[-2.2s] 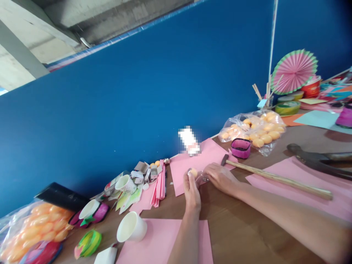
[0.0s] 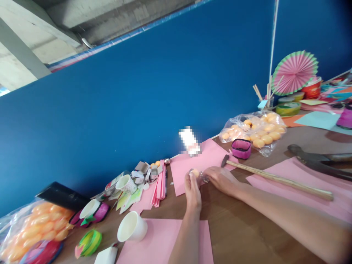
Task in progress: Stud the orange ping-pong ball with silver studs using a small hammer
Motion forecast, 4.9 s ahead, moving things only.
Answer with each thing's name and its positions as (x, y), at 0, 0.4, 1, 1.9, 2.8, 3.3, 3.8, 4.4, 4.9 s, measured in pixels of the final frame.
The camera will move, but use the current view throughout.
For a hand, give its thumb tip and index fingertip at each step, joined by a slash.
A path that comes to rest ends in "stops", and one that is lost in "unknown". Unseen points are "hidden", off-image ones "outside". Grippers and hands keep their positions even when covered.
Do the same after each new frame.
right hand: (208, 175)/(206, 179) (207, 174)/(204, 177) (206, 171)/(206, 172) (204, 173)/(203, 177) (204, 174)/(204, 177) (204, 174)/(204, 177) (204, 174)/(205, 175) (204, 174)/(201, 170) (204, 174)/(204, 170)

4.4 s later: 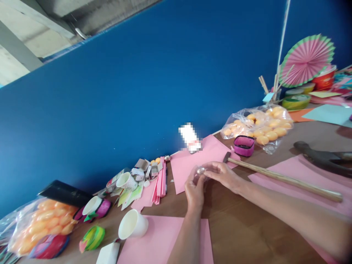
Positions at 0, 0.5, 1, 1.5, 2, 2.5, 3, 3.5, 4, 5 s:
left hand: (204, 175)/(197, 165) (206, 176)/(201, 165) (204, 175)/(200, 165) (198, 173)/(200, 170) (197, 173)/(201, 169) (199, 173)/(202, 170) (202, 174)/(197, 165) stops
right hand: (205, 173)/(201, 168) (205, 173)/(204, 168) (206, 170)/(204, 167) (205, 172)/(202, 169) (206, 175)/(201, 169) (205, 174)/(203, 170) (204, 171)/(200, 166) (204, 173)/(203, 169) (207, 169)/(203, 167) (207, 165)/(203, 164)

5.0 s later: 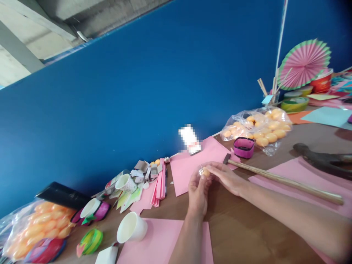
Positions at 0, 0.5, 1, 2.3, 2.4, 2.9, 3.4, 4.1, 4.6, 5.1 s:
orange ping-pong ball with silver studs: (205, 172) (199, 172) (198, 172) (199, 173) (199, 173) (198, 173) (198, 171) (196, 172) (196, 172) (199, 174)
small hammer with wooden handle: (277, 178) (254, 171) (257, 177) (260, 212) (262, 209) (258, 211) (257, 211) (260, 208) (261, 207) (257, 211)
left hand: (203, 176)/(199, 166) (194, 174)/(192, 164) (196, 174)/(194, 166) (195, 173)/(199, 171) (195, 173)/(200, 171) (194, 173)/(198, 170) (195, 174)/(196, 170) (195, 174)/(193, 169) (195, 174)/(194, 170) (195, 174)/(194, 171)
right hand: (207, 167)/(202, 166) (239, 166)/(229, 163) (240, 168)/(230, 163) (224, 174)/(227, 183) (224, 172)/(227, 181) (226, 175)/(228, 183) (223, 179)/(225, 187) (227, 176)/(228, 184) (226, 176)/(228, 184) (222, 181)/(221, 187)

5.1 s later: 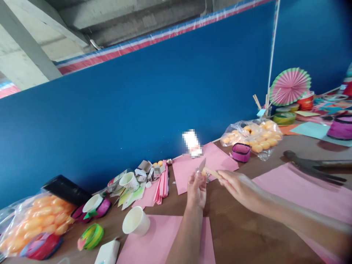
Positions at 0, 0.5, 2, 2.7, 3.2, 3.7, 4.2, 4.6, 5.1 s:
small hammer with wooden handle: (253, 199) (253, 197) (255, 176) (260, 175) stops
left hand: (198, 173)/(196, 171) (199, 174)/(197, 171) (192, 172)/(194, 169) (193, 172)/(196, 169) (193, 172)/(196, 169) (194, 172)/(196, 168) (199, 172)/(199, 168) (205, 174)/(199, 167) (205, 175)/(201, 168)
right hand: (223, 177)/(223, 183) (223, 176)/(224, 183) (233, 169)/(227, 166) (220, 171)/(218, 172) (213, 174)/(213, 178) (213, 172)/(211, 173) (210, 170)/(211, 173) (211, 170)/(210, 171) (210, 171)/(210, 174)

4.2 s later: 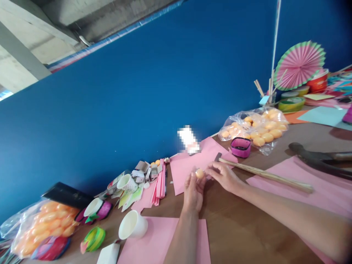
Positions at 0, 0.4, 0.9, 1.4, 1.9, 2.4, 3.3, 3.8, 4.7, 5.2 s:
left hand: (194, 173)/(195, 167) (201, 174)/(195, 166) (201, 175)/(197, 167) stops

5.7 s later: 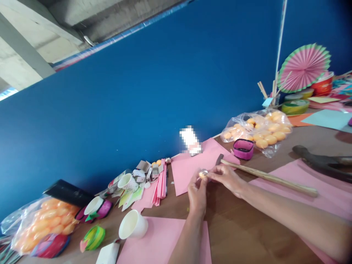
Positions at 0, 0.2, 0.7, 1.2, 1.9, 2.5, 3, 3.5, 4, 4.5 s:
left hand: (206, 178)/(199, 167) (205, 177)/(199, 167) (201, 175)/(201, 169) (195, 174)/(191, 168) (196, 174)/(194, 168) (196, 174)/(194, 167) (197, 175)/(194, 167) (204, 176)/(194, 167) (206, 176)/(199, 167) (203, 176)/(199, 167)

